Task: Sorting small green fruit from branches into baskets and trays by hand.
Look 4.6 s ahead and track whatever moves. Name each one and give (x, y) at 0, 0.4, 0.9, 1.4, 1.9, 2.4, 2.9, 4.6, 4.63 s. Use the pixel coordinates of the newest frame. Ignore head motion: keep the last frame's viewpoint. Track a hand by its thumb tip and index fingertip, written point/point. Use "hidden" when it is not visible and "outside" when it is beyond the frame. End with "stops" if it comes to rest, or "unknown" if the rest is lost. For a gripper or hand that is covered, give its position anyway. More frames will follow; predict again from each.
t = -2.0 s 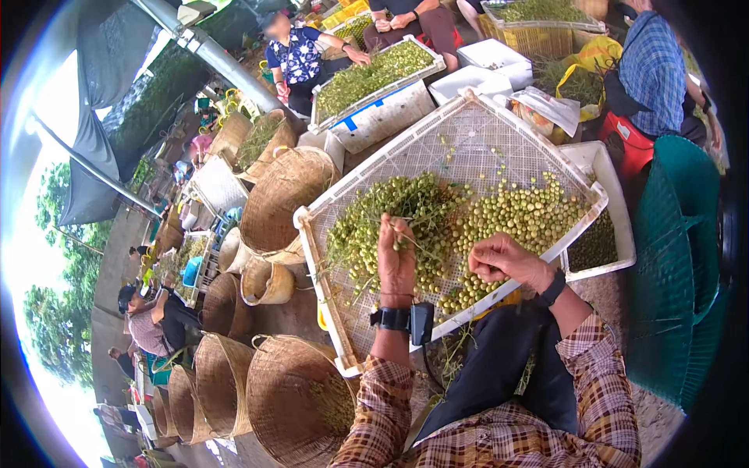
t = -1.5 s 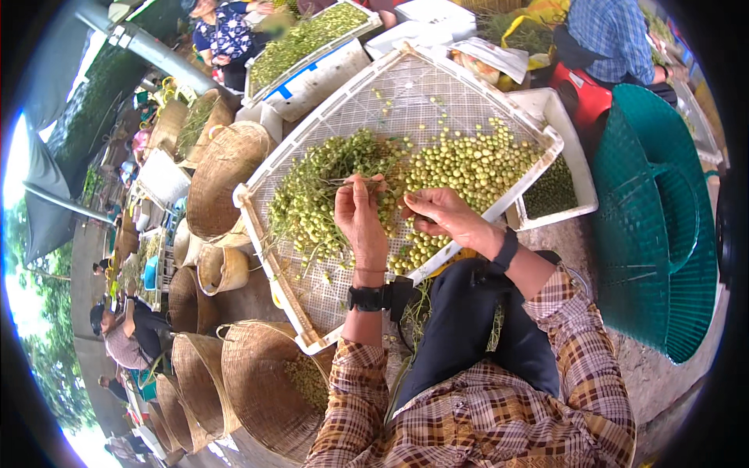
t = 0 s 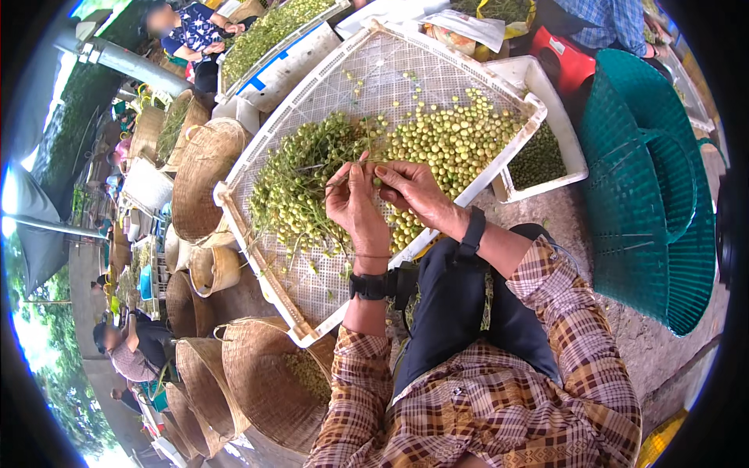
thin, nearly bare fruit twig: (360, 178) (365, 178) (340, 219) (368, 276) (406, 288) hidden hidden hidden hidden
handful of small green fruit: hidden hidden hidden hidden (443, 129) (544, 190) (566, 203) (503, 239) (503, 239)
left hand: (357, 168)/(354, 164) (356, 174)/(355, 169) (335, 215)/(328, 201) (365, 266)/(354, 250) (404, 300)/(405, 291) (407, 292)/(407, 285) (404, 299)/(407, 286) (513, 252)/(500, 251) (513, 253)/(501, 251)
right hand: (381, 168)/(373, 177) (374, 184)/(370, 186) (459, 128)/(456, 128) (436, 128)/(440, 132) (432, 137)/(432, 138) (552, 182)/(540, 181) (574, 195)/(567, 190) (514, 224)/(496, 215) (513, 223)/(494, 213)

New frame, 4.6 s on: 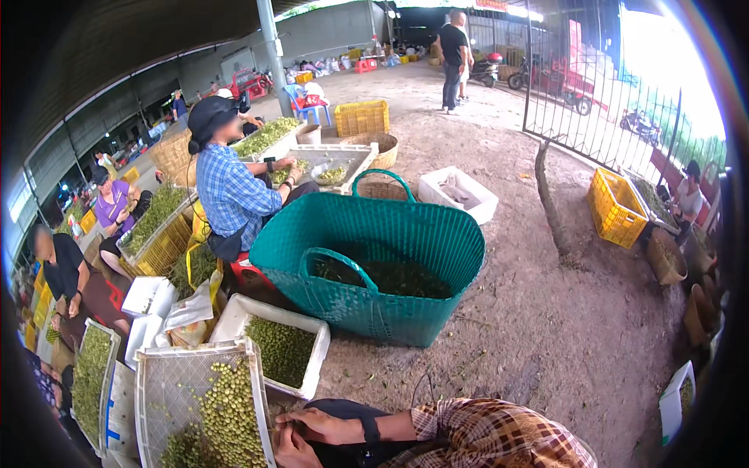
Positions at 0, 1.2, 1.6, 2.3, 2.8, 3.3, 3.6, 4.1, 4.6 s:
handful of small green fruit: (298, 427) hidden (295, 407) (312, 357) hidden hidden hidden hidden hidden
branching green fruit sprig: hidden hidden hidden hidden hidden outside outside (201, 466) outside
left hand: (302, 430)/(301, 435) (289, 442)/(283, 437) (273, 451)/(270, 444) outside outside outside outside outside outside
right hand: (290, 416)/(278, 422) (292, 433)/(283, 436) (291, 393)/(280, 400) (309, 360)/(300, 352) (286, 329)/(288, 318) (227, 406)/(226, 404) (220, 462)/(215, 461) (200, 448)/(198, 450) (215, 443)/(205, 434)

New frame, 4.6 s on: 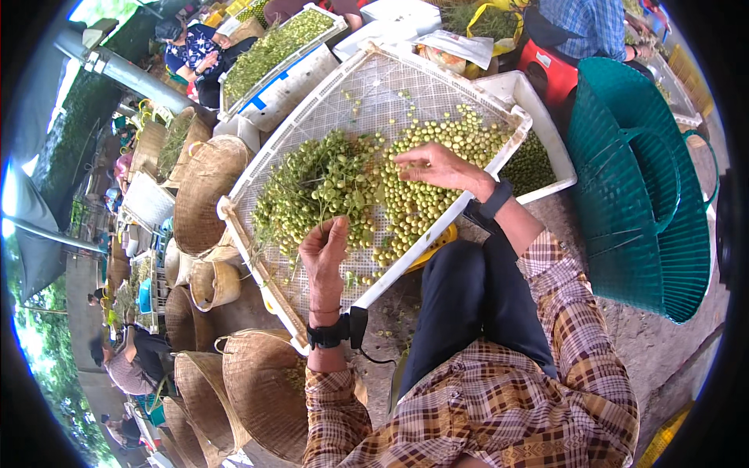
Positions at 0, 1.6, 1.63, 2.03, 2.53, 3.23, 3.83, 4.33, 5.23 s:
branching green fruit sprig: (339, 191) (363, 209) (370, 214) (386, 217) (367, 223) (353, 224) (340, 210) (329, 213) (342, 206)
left hand: (341, 223)/(347, 222) (341, 220)/(361, 238) (339, 219)/(361, 239) (358, 216)/(372, 243) (347, 218)/(351, 248) (319, 216)/(331, 245) (319, 228)/(332, 244) (312, 229)/(331, 249) (340, 229)/(343, 232)
right hand: (399, 177)/(396, 160) (399, 185)/(389, 181) (393, 193)/(381, 188) (380, 200)/(365, 203) (372, 210)/(372, 201) (380, 206)/(369, 200) (353, 191)/(346, 188) (354, 222)/(340, 197) (360, 220)/(354, 222)

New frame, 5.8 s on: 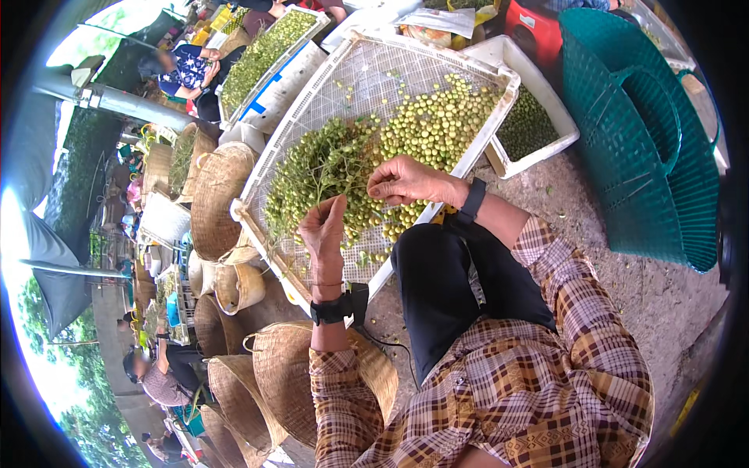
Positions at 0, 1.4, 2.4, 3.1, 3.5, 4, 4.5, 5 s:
branching green fruit sprig: (351, 185) (348, 186) (357, 198) (357, 196) (383, 200) (380, 200) (379, 209) hidden
handful of small green fruit: hidden hidden hidden hidden hidden (426, 166) (454, 146) (482, 151)
left hand: (341, 199)/(341, 200) (355, 218)/(361, 222) (354, 219)/(353, 223) (335, 214)/(358, 229) (362, 204)/(378, 228) (367, 202)/(383, 218) (362, 213)/(377, 230) (400, 289)/(397, 286)
right hand: (369, 191)/(371, 195) (367, 148)/(359, 158) (374, 167)/(373, 177) (377, 192)/(366, 191) (384, 193)/(378, 194) (407, 174)/(401, 178) (452, 127)/(432, 129) (501, 120)/(464, 127)

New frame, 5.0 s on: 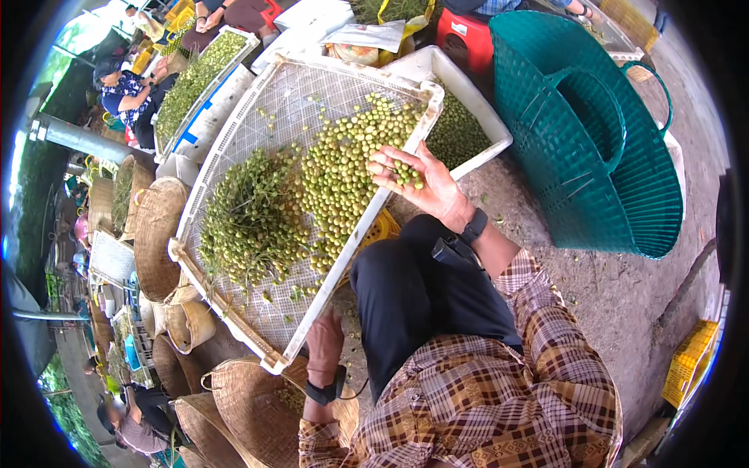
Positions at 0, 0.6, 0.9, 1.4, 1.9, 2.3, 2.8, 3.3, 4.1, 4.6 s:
handful of small green fruit: (405, 174) (376, 203) (379, 209) (385, 208) (392, 199) (386, 191) (337, 223) (428, 178) hidden hidden
left hand: (338, 318)/(335, 315) (389, 221)/(382, 213) (383, 221)/(378, 215) (388, 216)/(385, 212) (400, 212)/(399, 210) (384, 204)/(382, 204) (314, 210)/(317, 214) (324, 270)/(328, 273) (271, 260)/(265, 248) (242, 255)/(233, 246)
right hand: (423, 140)/(385, 151) (392, 169)/(345, 187) (392, 175)/(350, 192) (398, 176)/(357, 190) (409, 172)/(372, 186) (396, 162)/(362, 178) (321, 203)/(321, 217) (414, 178)/(414, 179) (442, 129)/(442, 128) (404, 131)/(403, 127)

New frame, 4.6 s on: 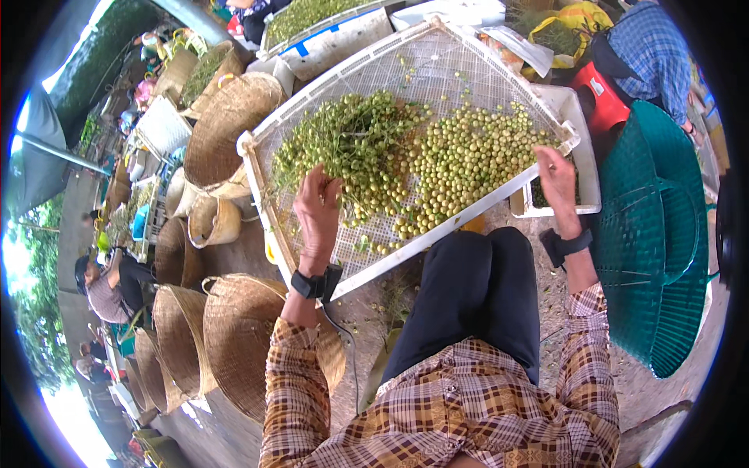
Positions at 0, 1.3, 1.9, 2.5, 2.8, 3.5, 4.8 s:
small green fruit sprig: (335, 187) (394, 187) (397, 182) (407, 187) (411, 180) (401, 189) (403, 183)
left hand: (332, 183)/(326, 170) (391, 193)/(384, 196) (386, 184)/(379, 189) (405, 193)/(395, 195) (401, 183)/(395, 185) (393, 185)/(384, 193) (400, 179)/(391, 183)
right hand: (537, 153)/(536, 148) (402, 182)/(398, 184) (397, 169)/(393, 174) (400, 176)/(393, 181) (404, 168)/(398, 175) (397, 174)/(400, 180) (401, 169)/(394, 175)

